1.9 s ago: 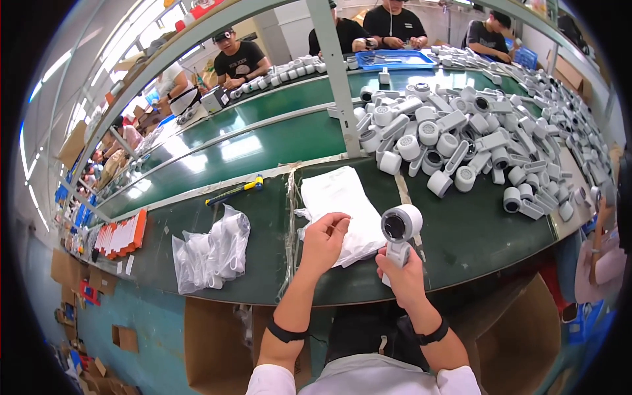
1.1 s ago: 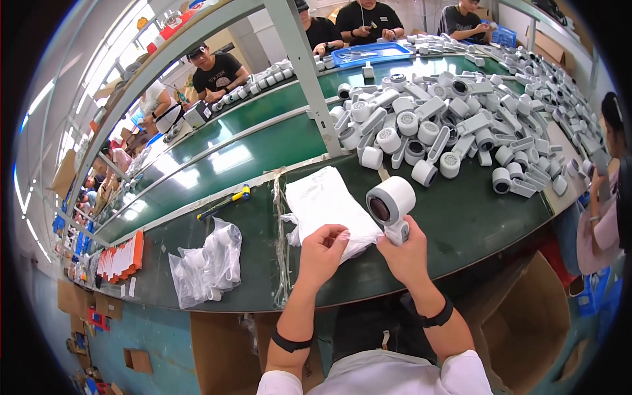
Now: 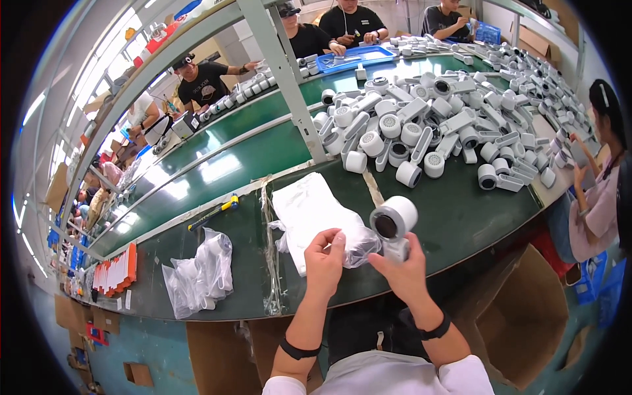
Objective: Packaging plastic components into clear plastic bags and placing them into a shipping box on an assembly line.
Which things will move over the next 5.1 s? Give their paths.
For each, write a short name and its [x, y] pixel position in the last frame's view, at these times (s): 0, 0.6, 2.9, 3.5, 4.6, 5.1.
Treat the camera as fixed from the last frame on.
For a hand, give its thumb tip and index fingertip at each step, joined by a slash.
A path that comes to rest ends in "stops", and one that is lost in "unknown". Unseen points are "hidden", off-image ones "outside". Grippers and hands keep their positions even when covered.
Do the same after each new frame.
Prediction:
white handheld fan: [394, 226] [360, 269] [174, 295] [168, 287] stops
white handheld fan: [412, 168] [412, 168] [412, 168] [412, 168] [404, 169] [381, 241]
clear plastic bag: [336, 232] [327, 224] [173, 294] [168, 287] stops
left hand: [342, 234]/[342, 232] [342, 242]/[343, 245] [184, 308]/[173, 304] [180, 313]/[169, 303] [325, 251]/[323, 247] [321, 236]/[318, 231]
right hand: [376, 254]/[391, 238] [372, 281]/[366, 247] [365, 283]/[366, 280] [356, 289]/[356, 283] [421, 190]/[426, 175] [370, 264]/[378, 251]

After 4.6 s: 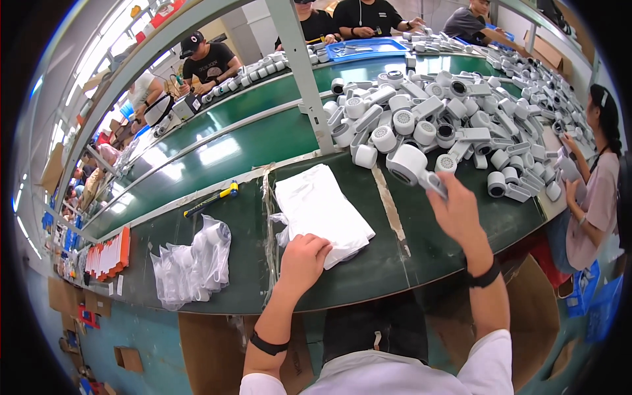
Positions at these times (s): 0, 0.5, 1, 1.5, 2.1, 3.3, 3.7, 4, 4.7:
white handheld fan: [416, 170] [387, 241] [410, 236] [345, 270] [347, 239] [359, 227] [366, 221] [362, 226] [364, 220]
clear plastic bag: [322, 214] [318, 217] [323, 216] [326, 217] [334, 227] [353, 213] [362, 215] [357, 221] [362, 217]
left hand: [328, 249]/[326, 244] [326, 233]/[322, 228] [327, 228]/[325, 226] [324, 231]/[325, 227] [351, 259]/[352, 254] [351, 264]/[342, 249] [347, 260]/[346, 247] [353, 265]/[345, 251] [347, 267]/[344, 256]
right hand: [432, 193]/[437, 178] [375, 265]/[383, 252] [398, 259]/[403, 249] [362, 288]/[369, 239] [357, 264]/[366, 232] [371, 234]/[363, 236] [379, 228]/[370, 232] [374, 229]/[371, 233] [371, 234]/[379, 226]

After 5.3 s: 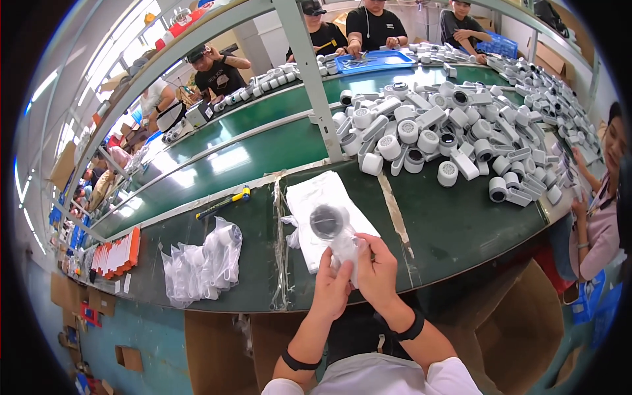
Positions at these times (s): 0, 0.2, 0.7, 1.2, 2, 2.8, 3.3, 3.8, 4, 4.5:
white handheld fan: [336, 235] [327, 236] [284, 238] [248, 247] [248, 245] [248, 245] [255, 241] [264, 241] stops
clear plastic bag: [337, 236] [329, 234] [291, 245] [249, 247] [250, 245] [250, 245] [257, 241] [266, 242] stops
large bunch of bagged fans: hidden hidden hidden [229, 252] [229, 252] [229, 252] [233, 251] [244, 247] stops
left hand: [346, 261]/[337, 241] [333, 257]/[325, 238] [303, 272]/[289, 246] [253, 276]/[238, 261] [233, 266]/[208, 262] [248, 264]/[223, 259] [250, 268]/[231, 257] [258, 267]/[237, 253] stops
right hand: [361, 244]/[359, 236] [363, 245]/[361, 238] [351, 279]/[351, 271] [360, 280]/[361, 276] [361, 283]/[363, 281] stops

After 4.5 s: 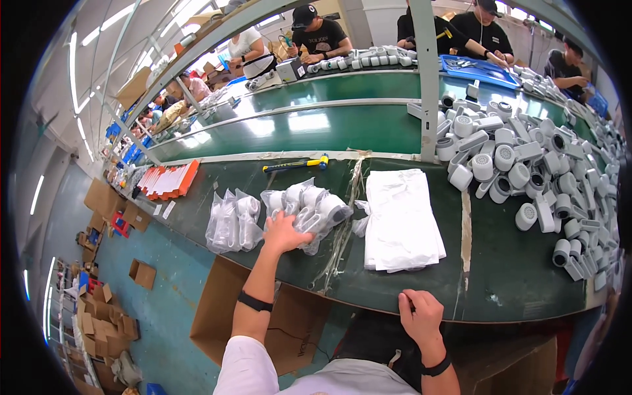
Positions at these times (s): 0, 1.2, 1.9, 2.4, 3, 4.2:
large bunch of bagged fans: [304, 212] [233, 238] [240, 311] [277, 325] [278, 332] hidden
left hand: [310, 238]/[294, 219] [243, 272]/[222, 260] [240, 312]/[243, 314] [266, 329]/[261, 332] [267, 332]/[270, 339] [258, 253]/[255, 237]
right hand: [404, 294]/[406, 293] [411, 293]/[413, 292] [401, 294]/[405, 293] [430, 290]/[432, 291] [428, 281]/[439, 284] [406, 292]/[411, 291]

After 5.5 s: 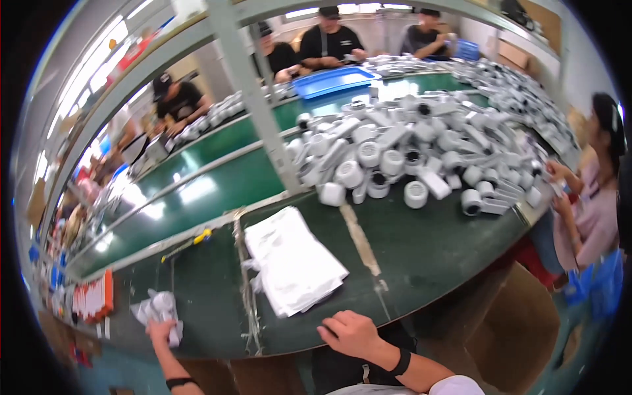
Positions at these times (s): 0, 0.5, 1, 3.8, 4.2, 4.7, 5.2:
white handheld fan: [478, 203] [478, 203] [478, 203] [478, 203] [479, 161] [426, 247] [405, 274]
left hand: [174, 324]/[150, 317] [169, 320]/[150, 315] [168, 321]/[149, 313] [205, 341]/[203, 336] [203, 326]/[203, 323] [275, 307]/[270, 290] [305, 288]/[295, 281]
right hand: [323, 328]/[330, 326] [322, 329]/[330, 327] [322, 329]/[328, 326] [494, 222]/[506, 204] [493, 185]/[504, 175] [426, 292]/[417, 271] [385, 319]/[389, 289]

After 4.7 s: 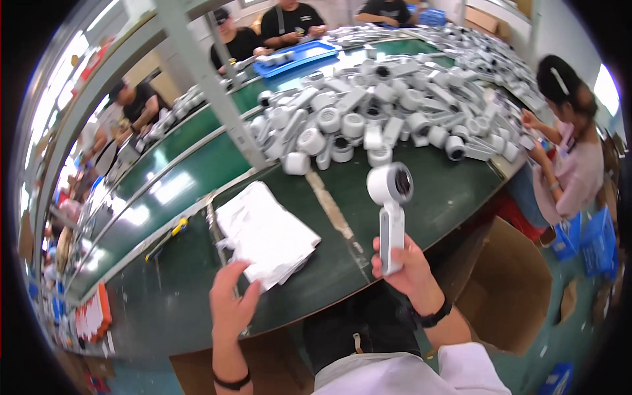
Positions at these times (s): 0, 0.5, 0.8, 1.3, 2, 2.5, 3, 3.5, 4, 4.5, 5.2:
white handheld fan: [391, 202] [375, 232] [367, 239] [337, 278] [322, 218] [344, 229] [324, 272] [320, 285] [314, 264] [310, 230] [264, 253]
clear plastic bag: [267, 233] [267, 233] [265, 232] [263, 235] [264, 242] [266, 237] [266, 235] [262, 232] [265, 232] [300, 225] [269, 253]
left hand: [253, 283]/[245, 266] [279, 259]/[268, 254] [276, 263]/[268, 261] [278, 249]/[279, 249] [291, 254]/[295, 252] [289, 244]/[291, 243] [291, 251]/[300, 248] [289, 250]/[293, 246] [287, 250]/[294, 247] [331, 277]/[326, 265] [273, 273]/[272, 254]
right hand: [397, 248]/[386, 228] [362, 280]/[361, 249] [353, 278]/[355, 255] [346, 295]/[339, 258] [303, 262]/[313, 246] [337, 264]/[346, 245] [344, 284]/[330, 238] [342, 287]/[324, 240] [329, 277]/[318, 247] [321, 253]/[339, 208] [307, 257]/[301, 243]

